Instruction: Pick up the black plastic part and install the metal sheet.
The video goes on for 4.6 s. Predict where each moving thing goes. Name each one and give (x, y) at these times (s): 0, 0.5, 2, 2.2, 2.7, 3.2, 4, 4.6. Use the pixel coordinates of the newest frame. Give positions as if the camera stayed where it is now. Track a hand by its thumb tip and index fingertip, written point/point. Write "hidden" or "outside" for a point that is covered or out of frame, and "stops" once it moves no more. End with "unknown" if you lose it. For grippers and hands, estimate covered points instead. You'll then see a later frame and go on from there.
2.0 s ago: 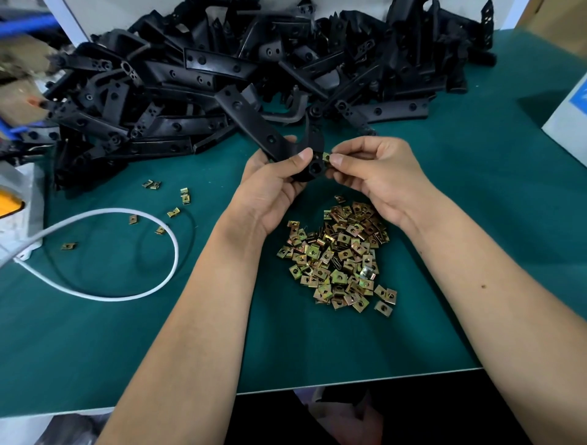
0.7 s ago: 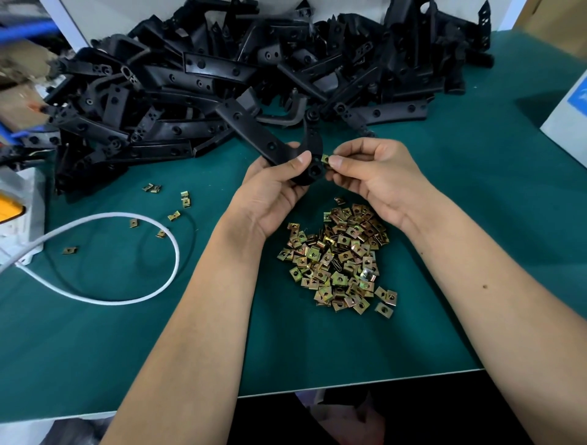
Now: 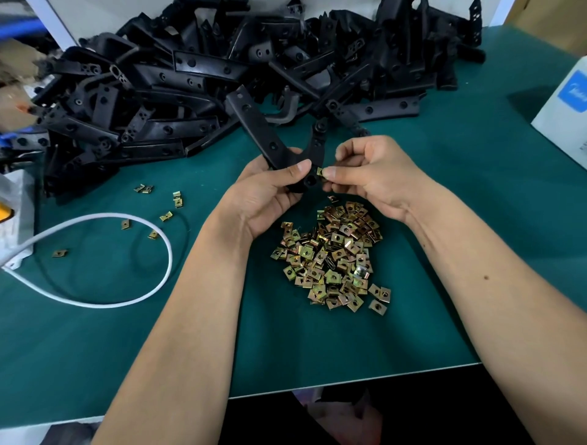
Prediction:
black plastic bracket: (279, 154) (284, 151) (257, 147) (266, 150) (275, 151) (275, 152) (278, 154) (283, 153)
brass metal clip: (320, 172) (321, 169) (296, 168) (303, 174) (319, 169) (318, 165) (315, 179) (320, 181)
brass metal clip: hidden hidden (320, 147) (327, 144) (330, 136) (325, 134) (323, 149) (324, 151)
left hand: (310, 167)/(305, 155) (314, 170)/(304, 151) (290, 142)/(281, 147) (299, 147)/(293, 148) (312, 144)/(313, 144) (310, 140)/(313, 145) (314, 154)/(308, 158) (322, 156)/(308, 157)
right hand: (324, 177)/(337, 162) (323, 172)/(335, 157) (327, 155)/(321, 148) (331, 140)/(327, 149) (332, 135)/(330, 143) (327, 136)/(324, 143) (325, 148)/(322, 154) (330, 151)/(324, 163)

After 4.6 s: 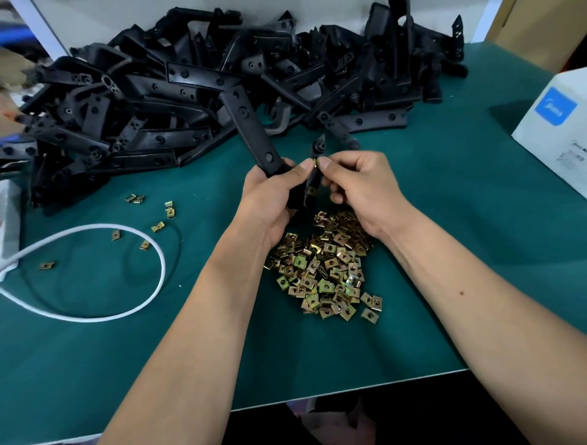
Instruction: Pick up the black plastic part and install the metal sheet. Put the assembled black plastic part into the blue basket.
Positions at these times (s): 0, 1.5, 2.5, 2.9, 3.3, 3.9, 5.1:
black plastic bracket: (358, 122) (358, 122) (358, 122) (362, 120) (284, 127) (242, 153) (229, 157)
left hand: (313, 167)/(299, 168) outside (242, 162)/(237, 156) (265, 157)/(263, 157) (272, 137)/(295, 146) (275, 154)/(264, 150) (265, 146)/(261, 151)
right hand: (320, 162)/(315, 174) outside (302, 154)/(304, 128) (320, 143)/(312, 119) (298, 157)/(289, 142) (314, 225)/(315, 216) (310, 243)/(301, 229)

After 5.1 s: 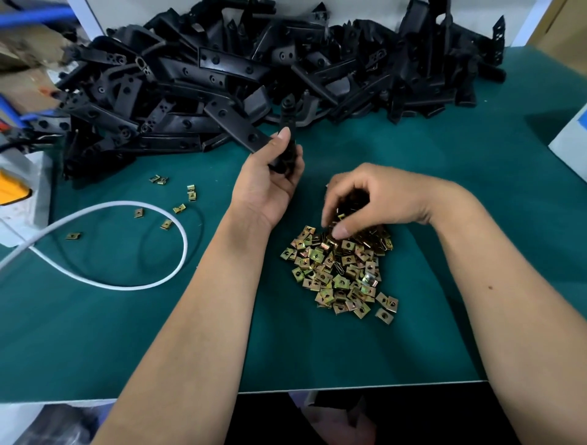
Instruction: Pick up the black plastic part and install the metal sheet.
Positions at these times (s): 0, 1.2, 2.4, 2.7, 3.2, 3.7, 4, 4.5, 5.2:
black plastic bracket: (261, 142) (272, 143) (278, 146) (281, 144) (287, 142) (256, 140) (271, 145) (265, 143) (276, 140)
brass metal clip: (329, 231) (329, 155) (322, 156) (323, 158) (322, 156) (297, 158) (305, 164) (296, 168) (302, 163)
brass metal clip: hidden hidden hidden hidden hidden (319, 216) (321, 195) (324, 176) (326, 145)
left hand: (293, 136)/(288, 141) (300, 139)/(299, 145) (312, 145)/(308, 144) (313, 146)/(308, 143) (323, 147)/(316, 140) (292, 147)/(280, 139) (293, 151)/(287, 145) (276, 146)/(275, 150) (287, 138)/(291, 146)
right hand: (330, 238)/(322, 223) (332, 163)/(322, 145) (327, 163)/(326, 159) (325, 162)/(327, 157) (326, 160)/(337, 147) (314, 215)/(317, 210) (319, 191)/(322, 188) (323, 174)/(319, 169) (331, 145)/(324, 154)

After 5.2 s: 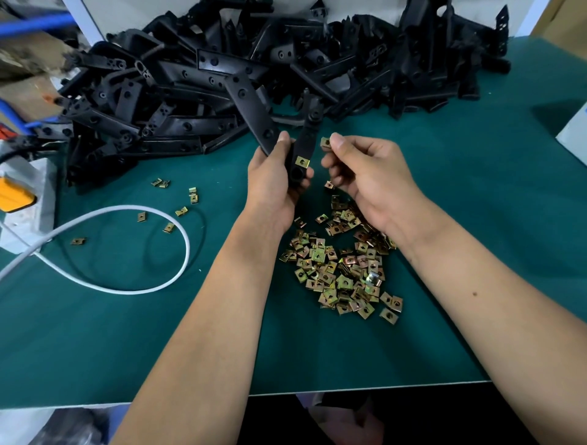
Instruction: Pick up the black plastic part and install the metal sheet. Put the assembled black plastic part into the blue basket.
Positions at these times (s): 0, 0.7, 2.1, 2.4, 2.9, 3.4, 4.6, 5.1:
black plastic bracket: (275, 140) (281, 142) (294, 145) (293, 138) (490, 116) outside hidden hidden
brass metal clip: (302, 162) (311, 165) (322, 172) (324, 169) hidden hidden hidden hidden
left hand: (286, 137)/(290, 146) (291, 137)/(300, 147) (304, 141)/(308, 149) (305, 133)/(306, 144) (524, 141)/(504, 109) outside outside (304, 155)/(303, 147)
right hand: (331, 144)/(324, 152) (336, 141)/(330, 147) (336, 140)/(333, 161) (339, 137)/(336, 165) (568, 106)/(540, 160) outside outside (328, 171)/(323, 141)

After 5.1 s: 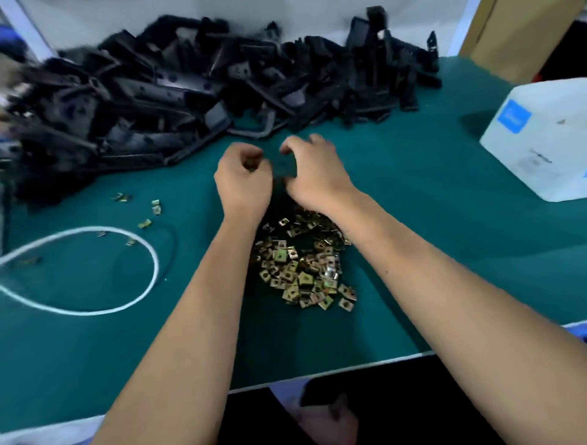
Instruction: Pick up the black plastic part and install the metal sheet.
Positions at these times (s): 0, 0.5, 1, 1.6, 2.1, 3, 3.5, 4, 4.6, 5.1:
black plastic bracket: hidden (278, 93) (217, 140) (213, 161) (252, 157) (252, 157) (252, 157) (252, 157) (252, 157) (258, 166)
brass metal clip: hidden hidden (291, 191) (287, 191) (294, 175) (282, 181) (291, 179) (305, 159) (320, 157) (311, 164)
left hand: (266, 165)/(265, 157) (233, 153)/(234, 155) (247, 136)/(254, 136) (230, 145)/(241, 153) (289, 169)/(292, 175) (274, 180)/(277, 177) (284, 176)/(284, 175) (301, 182)/(291, 164) (292, 181)/(283, 173) (277, 166)/(240, 139)
right hand: (289, 179)/(283, 151) (272, 124)/(274, 113) (280, 156)/(257, 149) (285, 195)/(283, 188) (283, 183)/(297, 176) (296, 167)/(293, 169) (292, 169)/(297, 179) (309, 153)/(306, 161) (326, 149)/(323, 161) (318, 166)/(309, 161)

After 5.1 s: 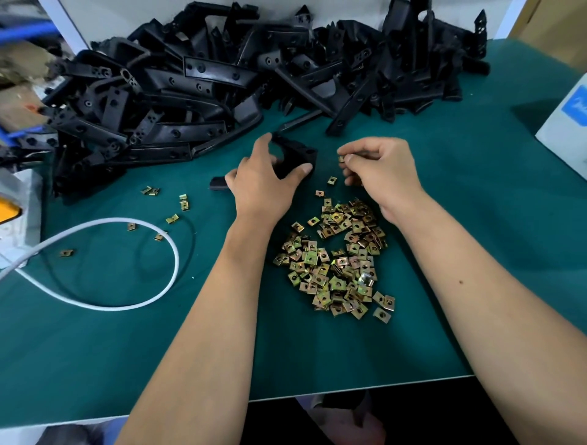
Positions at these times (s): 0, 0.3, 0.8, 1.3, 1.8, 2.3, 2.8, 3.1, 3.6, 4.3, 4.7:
black plastic bracket: (286, 161) (289, 163) (297, 162) (300, 160) (301, 161) (273, 155) (278, 158) (288, 160) (309, 165) (316, 167) (317, 168)
brass metal clip: (342, 159) (332, 156) (325, 153) (325, 162) (321, 167) (293, 149) (295, 154) (307, 161) (329, 172) (336, 175) (338, 176)
brass metal clip: (319, 194) (319, 194) (319, 194) (319, 194) (319, 194) (319, 194) (319, 191) (338, 159) (342, 146) (335, 148) (334, 149)
left hand: (306, 161)/(266, 132) (317, 164)/(268, 136) (334, 177)/(290, 140) (334, 180)/(291, 135) (339, 182)/(294, 126) (317, 155)/(269, 143) (318, 162)/(277, 151) (327, 171)/(276, 128) (346, 188)/(301, 127) (353, 194)/(307, 127) (354, 195)/(314, 132)
right hand: (349, 161)/(339, 155) (337, 161)/(329, 147) (329, 146)/(325, 160) (326, 152)/(323, 164) (323, 157)/(320, 169) (333, 151)/(323, 159) (315, 185)/(325, 182) (341, 152)/(330, 146) (348, 147)/(341, 138) (338, 146)/(339, 138) (338, 149)/(342, 137)

